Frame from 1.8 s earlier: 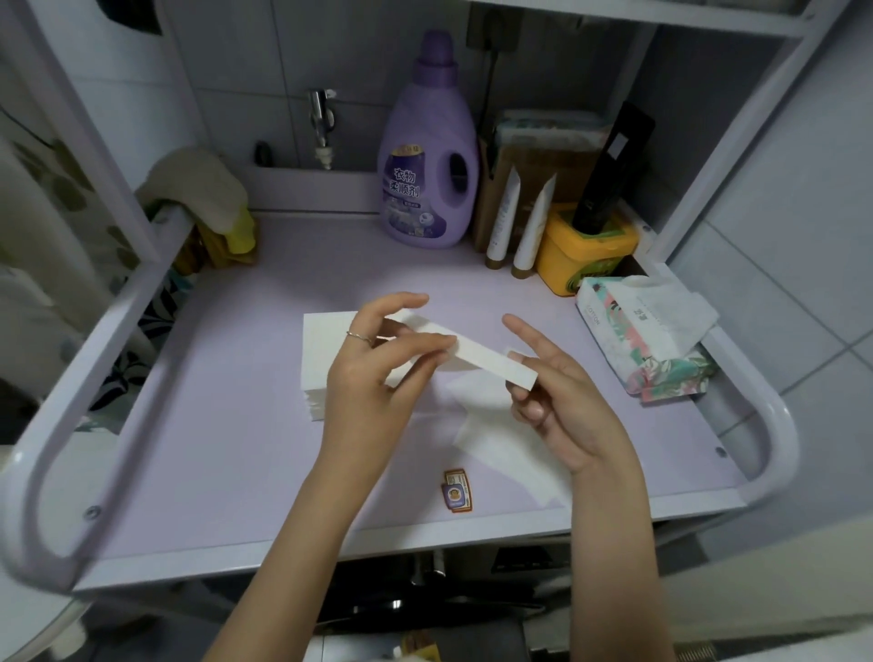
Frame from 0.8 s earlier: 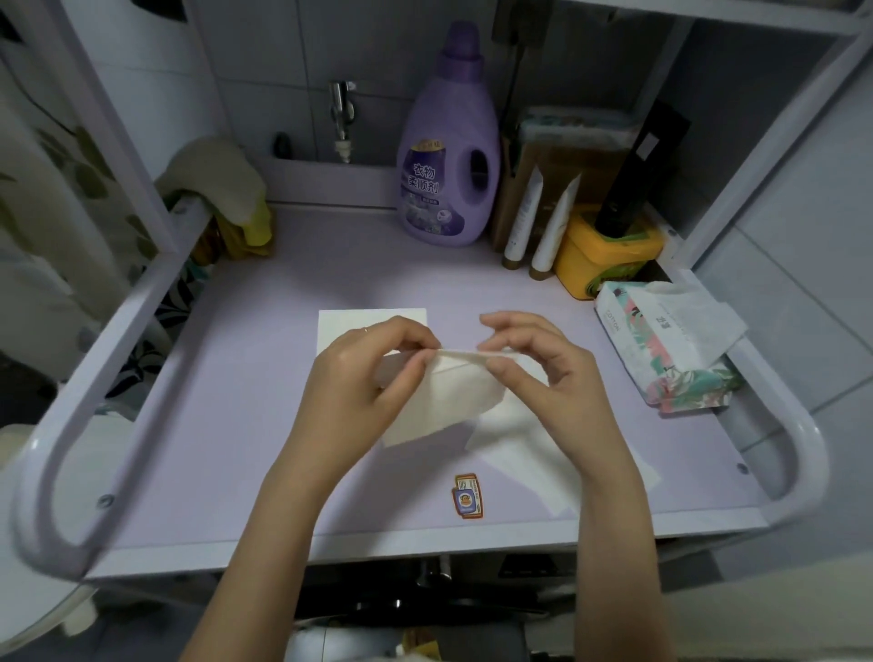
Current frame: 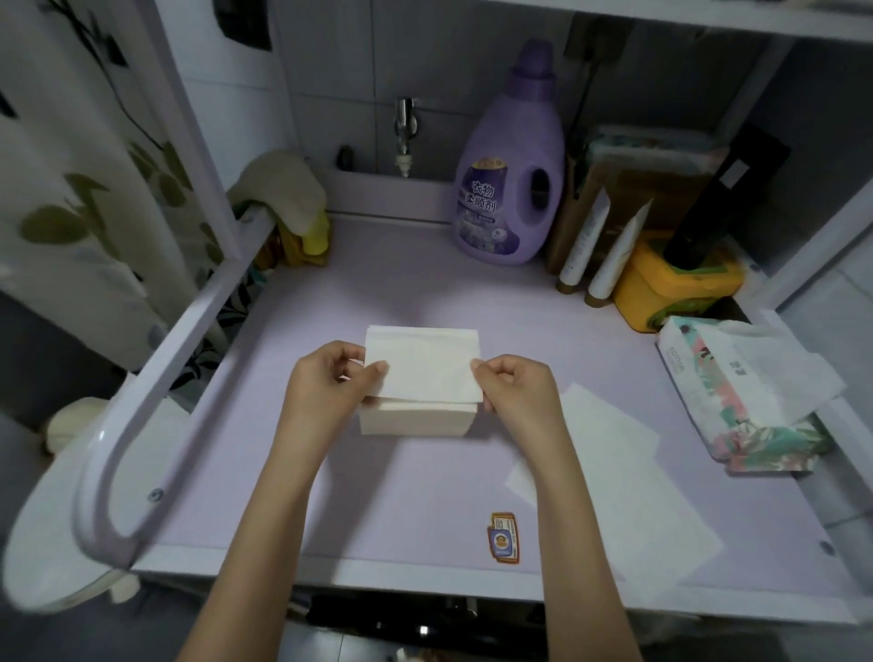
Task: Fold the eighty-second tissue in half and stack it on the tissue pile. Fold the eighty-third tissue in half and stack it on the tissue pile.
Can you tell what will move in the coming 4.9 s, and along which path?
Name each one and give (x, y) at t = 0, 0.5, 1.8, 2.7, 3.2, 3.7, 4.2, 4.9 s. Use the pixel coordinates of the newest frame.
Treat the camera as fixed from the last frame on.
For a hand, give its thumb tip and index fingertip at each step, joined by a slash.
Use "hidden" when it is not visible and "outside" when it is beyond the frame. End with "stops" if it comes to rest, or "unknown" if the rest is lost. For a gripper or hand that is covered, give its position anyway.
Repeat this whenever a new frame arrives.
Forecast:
white tissue: (423, 364) (422, 368) (437, 389) (437, 389) (437, 389) (437, 389) hidden hidden
white tissue: (638, 519) (638, 519) (614, 490) (647, 488) (574, 474) (461, 448) (435, 371) (423, 371)
left hand: (377, 363)/(371, 363) (379, 375)/(366, 350) (484, 390)/(478, 348) (603, 482)/(562, 401) (514, 424)/(519, 335) (438, 385)/(436, 363) (383, 356)/(378, 348) (376, 375)/(367, 364)
right hand: (473, 360)/(475, 388) (465, 372)/(471, 393) (611, 455)/(638, 439) (674, 445)/(703, 456) (602, 431)/(638, 353) (531, 404)/(514, 342) (479, 354)/(473, 358) (465, 359)/(473, 354)

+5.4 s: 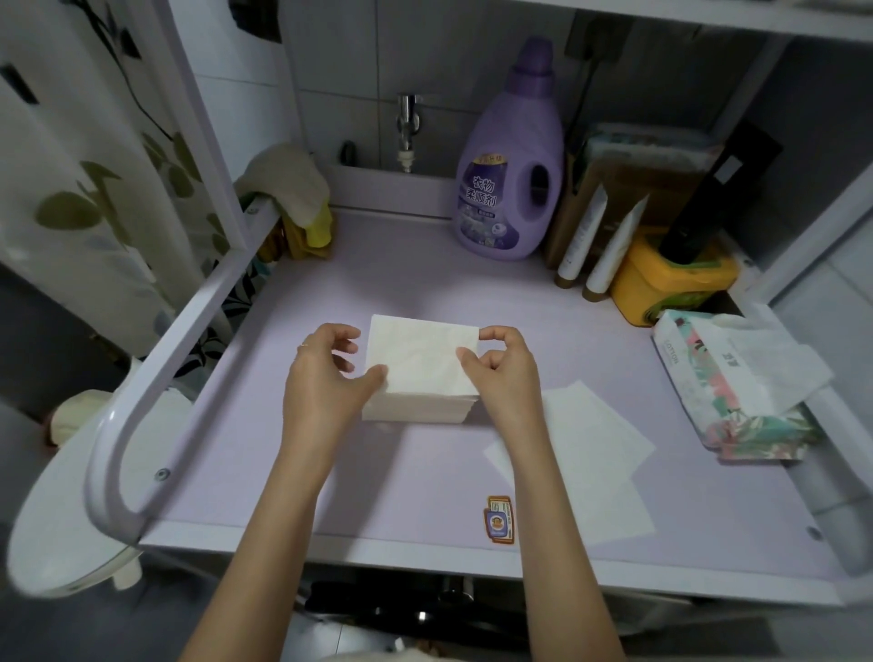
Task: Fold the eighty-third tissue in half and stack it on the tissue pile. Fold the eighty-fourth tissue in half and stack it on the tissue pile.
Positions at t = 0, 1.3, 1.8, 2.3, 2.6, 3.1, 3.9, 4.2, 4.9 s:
white tissue: (595, 489) (589, 490) (602, 452) (614, 453) (605, 445) (534, 405) (419, 393) (407, 372) (400, 321)
left hand: (379, 364)/(357, 329) (544, 425)/(554, 422) (572, 451)/(540, 380) (568, 418)/(559, 354) (544, 425)/(576, 346) (447, 349)/(459, 310) (409, 357)/(409, 330) (395, 339)/(404, 331) (376, 326)/(374, 306)
right hand: (463, 346)/(480, 334) (598, 453)/(606, 450) (624, 428)/(628, 425) (641, 414)/(651, 417) (619, 420)/(674, 359) (572, 404)/(611, 324) (479, 365)/(456, 338) (483, 337)/(492, 265) (462, 332)/(464, 355)

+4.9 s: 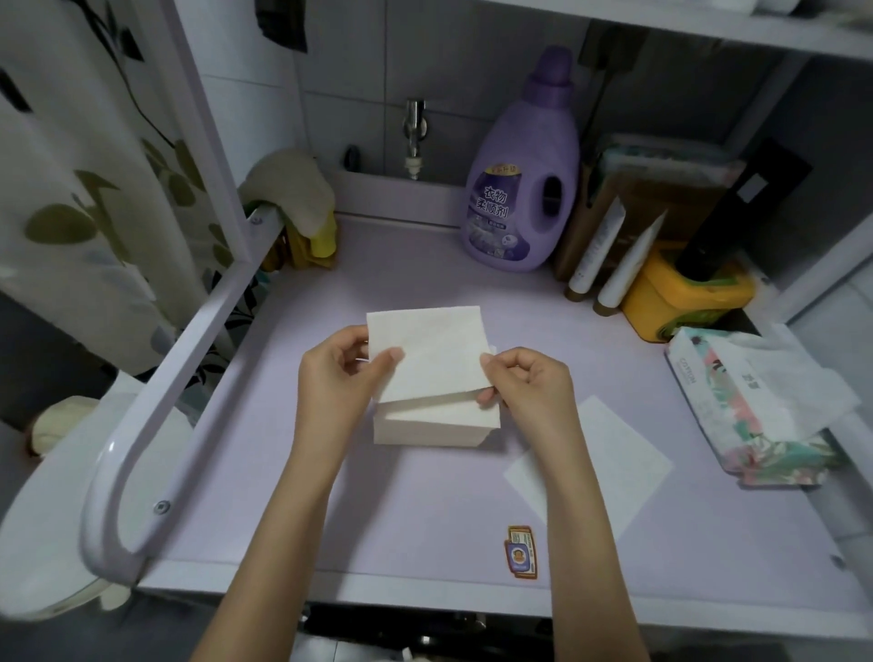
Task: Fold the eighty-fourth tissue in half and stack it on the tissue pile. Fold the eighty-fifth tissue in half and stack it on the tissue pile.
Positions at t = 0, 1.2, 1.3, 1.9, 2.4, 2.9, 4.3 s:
white tissue: (430, 354) (463, 392) stops
white tissue: (607, 468) (607, 468) (607, 468) (607, 468) (607, 468) (639, 523) (479, 488)
left hand: (393, 350)/(392, 329) (386, 353)/(355, 318) (388, 348)/(363, 327) (463, 425)/(441, 309) (461, 418)/(453, 334) (571, 488)/(574, 383) (424, 396)/(448, 365)
right hand: (483, 356)/(485, 380) (515, 362)/(522, 341) (504, 363)/(511, 345) (538, 361)/(534, 336) (624, 438)/(650, 416) (624, 462)/(635, 464) (503, 378)/(501, 376)

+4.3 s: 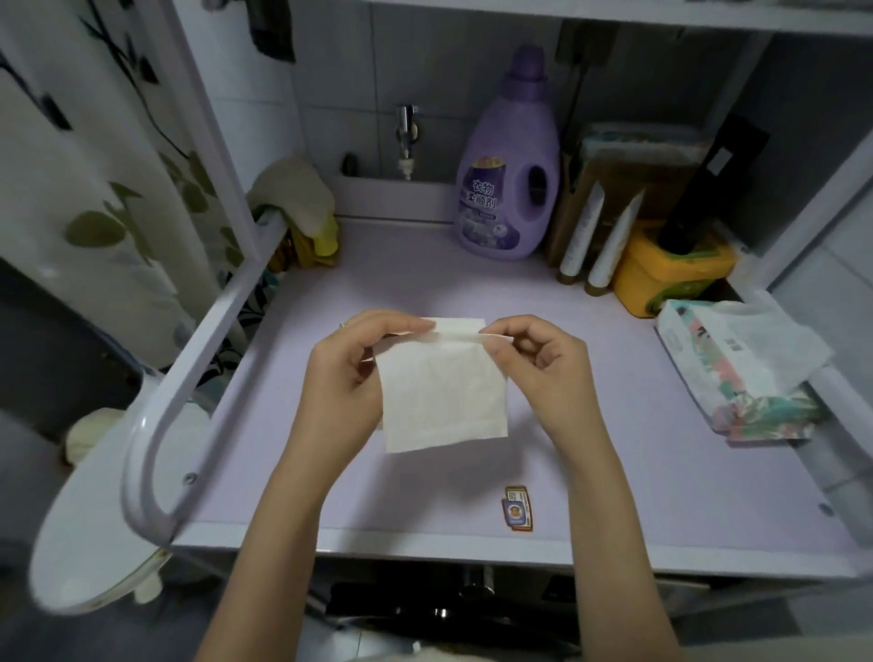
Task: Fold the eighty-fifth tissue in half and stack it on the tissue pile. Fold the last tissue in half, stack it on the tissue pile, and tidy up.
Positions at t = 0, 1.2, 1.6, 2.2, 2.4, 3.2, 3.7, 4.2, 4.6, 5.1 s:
white tissue: (442, 390) (430, 345) (429, 345) hidden hidden hidden hidden hidden hidden hidden
stack of folded white tissues: (447, 329) (447, 329) (447, 329) (430, 346) (426, 349) (414, 360) (430, 363) (430, 363) (435, 363) (442, 364)
left hand: (413, 354)/(432, 324) (385, 339)/(377, 325) (386, 342)/(376, 323) (382, 318)/(394, 323) (366, 315)/(370, 321) (367, 341)/(408, 343) (405, 339)/(401, 321) (404, 359)/(386, 331) (404, 361)/(408, 358) (417, 353)/(393, 346)
right hand: (486, 340)/(483, 337) (462, 312)/(476, 324) (461, 318)/(480, 317) (482, 317)/(448, 335) (465, 319)/(470, 317) (492, 314)/(477, 319) (454, 340)/(467, 314) (432, 352)/(454, 311) (448, 349)/(465, 311) (451, 349)/(447, 316)

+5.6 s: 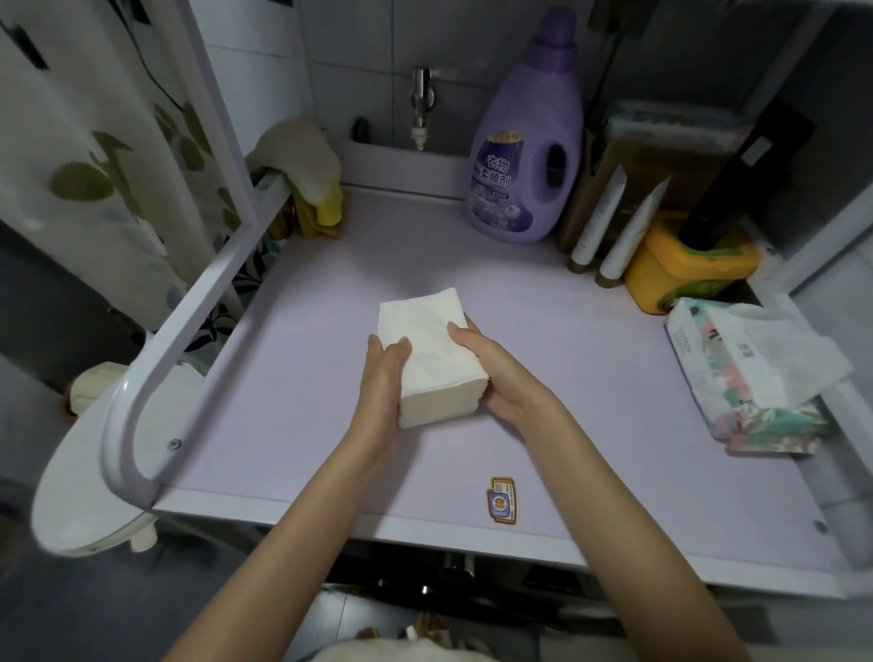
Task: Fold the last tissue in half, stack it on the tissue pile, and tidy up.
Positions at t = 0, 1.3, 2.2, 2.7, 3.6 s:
stack of folded white tissues: (431, 356) (422, 344) (430, 356) (432, 261) (381, 178)
left hand: (411, 343)/(405, 334) (451, 366)/(453, 311) (387, 412)/(436, 345) (412, 331)/(427, 270) (389, 202)/(385, 155)
right hand: (445, 326)/(435, 308) (434, 341)/(441, 299) (462, 398)/(461, 418) (440, 287)/(434, 279) (400, 208)/(391, 194)

